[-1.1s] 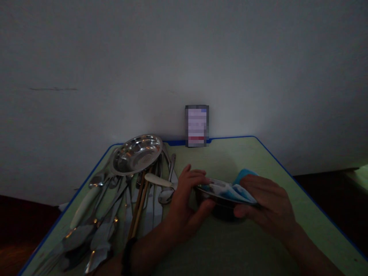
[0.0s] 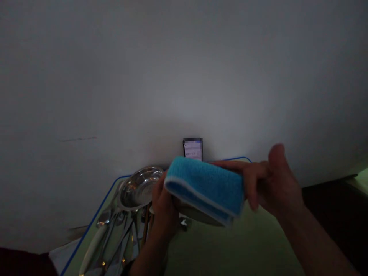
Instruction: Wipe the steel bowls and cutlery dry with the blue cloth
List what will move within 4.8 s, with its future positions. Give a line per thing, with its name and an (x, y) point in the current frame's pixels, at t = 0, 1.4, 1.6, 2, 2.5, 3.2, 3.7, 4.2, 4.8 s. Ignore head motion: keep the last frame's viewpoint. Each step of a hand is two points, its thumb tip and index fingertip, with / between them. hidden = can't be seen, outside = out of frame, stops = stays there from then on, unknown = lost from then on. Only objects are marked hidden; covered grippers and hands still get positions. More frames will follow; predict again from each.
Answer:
deep steel bowl: (198, 212) (204, 189) (203, 196) (194, 180) (200, 193) (191, 164) (195, 183) (191, 171) (195, 175)
blue cloth: (204, 189) (220, 169) (218, 173) (204, 155) (205, 166) (212, 146) (205, 156) (212, 151) (209, 151)
left hand: (174, 170)/(182, 185) (191, 166)/(190, 183) (192, 165)/(189, 187) (178, 154)/(179, 172) (183, 161)/(187, 169) (161, 152)/(172, 165) (177, 155)/(182, 165) (167, 152)/(175, 162) (174, 153)/(180, 165)
right hand: (263, 155)/(247, 199) (213, 161)/(216, 175) (209, 166)/(211, 177) (202, 150)/(201, 160) (202, 157)/(203, 171) (215, 143)/(207, 150) (205, 150)/(203, 162) (214, 147)/(205, 154) (210, 147)/(202, 156)

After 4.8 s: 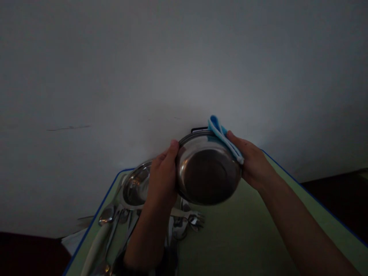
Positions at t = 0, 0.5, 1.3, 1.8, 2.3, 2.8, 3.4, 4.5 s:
deep steel bowl: (208, 169) (205, 161) (206, 165) (209, 191) stops
blue cloth: (225, 139) (230, 140) (227, 140) (211, 157) stops
left hand: (181, 141)/(189, 156) (171, 143)/(180, 151) (176, 144)/(184, 150) (194, 152)/(200, 161) (192, 156)/(202, 161) (194, 152)/(203, 161) stops
right hand: (227, 134)/(216, 145) (234, 136)/(222, 146) (229, 135)/(219, 148) (209, 148)/(205, 163) stops

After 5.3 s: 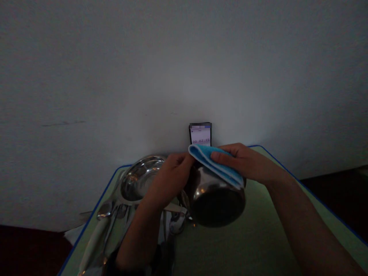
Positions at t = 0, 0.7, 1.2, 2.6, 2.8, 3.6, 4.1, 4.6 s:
deep steel bowl: (215, 192) (192, 153) (210, 187) (205, 159) (205, 161) (202, 163) (218, 197) (208, 174)
blue cloth: (216, 165) (223, 133) (209, 159) (226, 137) (224, 137) (219, 138) (214, 165) (217, 141)
left hand: (196, 154)/(197, 170) (159, 142)/(167, 139) (195, 152)/(202, 165) (175, 137)/(184, 154) (174, 140)/(182, 149) (170, 135)/(180, 155) (203, 161)/(207, 171) (189, 144)/(194, 158)
right hand: (211, 157)/(211, 168) (227, 129)/(217, 143) (209, 153)/(209, 165) (224, 133)/(223, 150) (224, 132)/(222, 148) (222, 133)/(213, 145) (212, 156)/(210, 164) (219, 138)/(210, 146)

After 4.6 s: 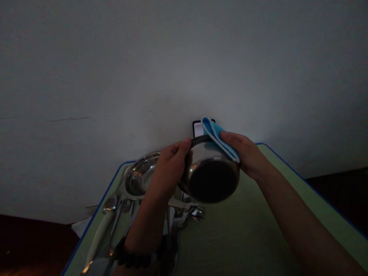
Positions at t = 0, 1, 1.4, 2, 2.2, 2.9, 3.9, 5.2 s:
deep steel bowl: (210, 169) (205, 143) (204, 161) (183, 195) (198, 192) (184, 132) (195, 153) (218, 156)
blue cloth: (219, 138) (234, 122) (219, 127) (200, 143) (208, 139) (213, 152) (222, 139) hidden
left hand: (191, 140)/(196, 154) (170, 134)/(181, 139) (180, 135)/(188, 149) (177, 147)/(185, 161) (188, 153)/(197, 164) (170, 139)/(184, 146) (161, 135)/(186, 136) (235, 171)/(221, 183)
right hand: (221, 135)/(212, 143) (241, 117)/(226, 121) (229, 126)/(217, 136) (192, 184)/(188, 136) (199, 167)/(198, 127) (215, 151)/(212, 129) (230, 134)/(222, 113) unknown

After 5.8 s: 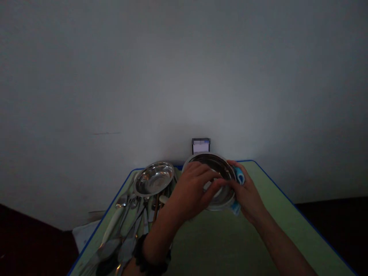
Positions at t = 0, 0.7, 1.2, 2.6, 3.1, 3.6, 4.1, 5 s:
deep steel bowl: (212, 179) (202, 199) hidden (209, 206) (212, 208) (214, 216) (212, 203) (211, 205)
blue cloth: (239, 184) (237, 184) (229, 186) (229, 208) (227, 212) (230, 211) (229, 210) (230, 206)
left hand: (221, 183)/(224, 178) (199, 212)/(198, 206) unknown
right hand: (228, 178)/(229, 161) (249, 184)/(243, 174) (218, 210)/(218, 184) (228, 195)/(229, 185) (225, 198)/(227, 188) (227, 195)/(228, 189) (228, 194)/(226, 189) (229, 193)/(231, 183)

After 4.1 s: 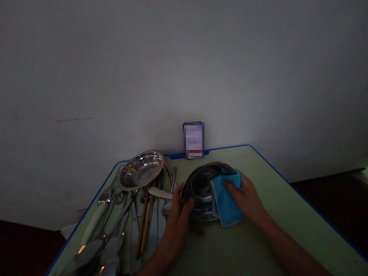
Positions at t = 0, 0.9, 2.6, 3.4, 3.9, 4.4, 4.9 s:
deep steel bowl: (207, 192) (206, 194) (206, 202) (207, 193) (212, 184) (217, 189) (207, 182)
blue cloth: (227, 197) (227, 193) (227, 193) (228, 192) (230, 193) (237, 185) (219, 201)
left hand: (194, 197)/(186, 184) (195, 196)/(195, 192) unknown
right hand: (224, 181)/(222, 175) (226, 180)/(227, 169) (221, 183)/(223, 178) (225, 180)/(225, 174) (225, 181)/(224, 174) (233, 175)/(233, 169) (218, 186)/(216, 187)

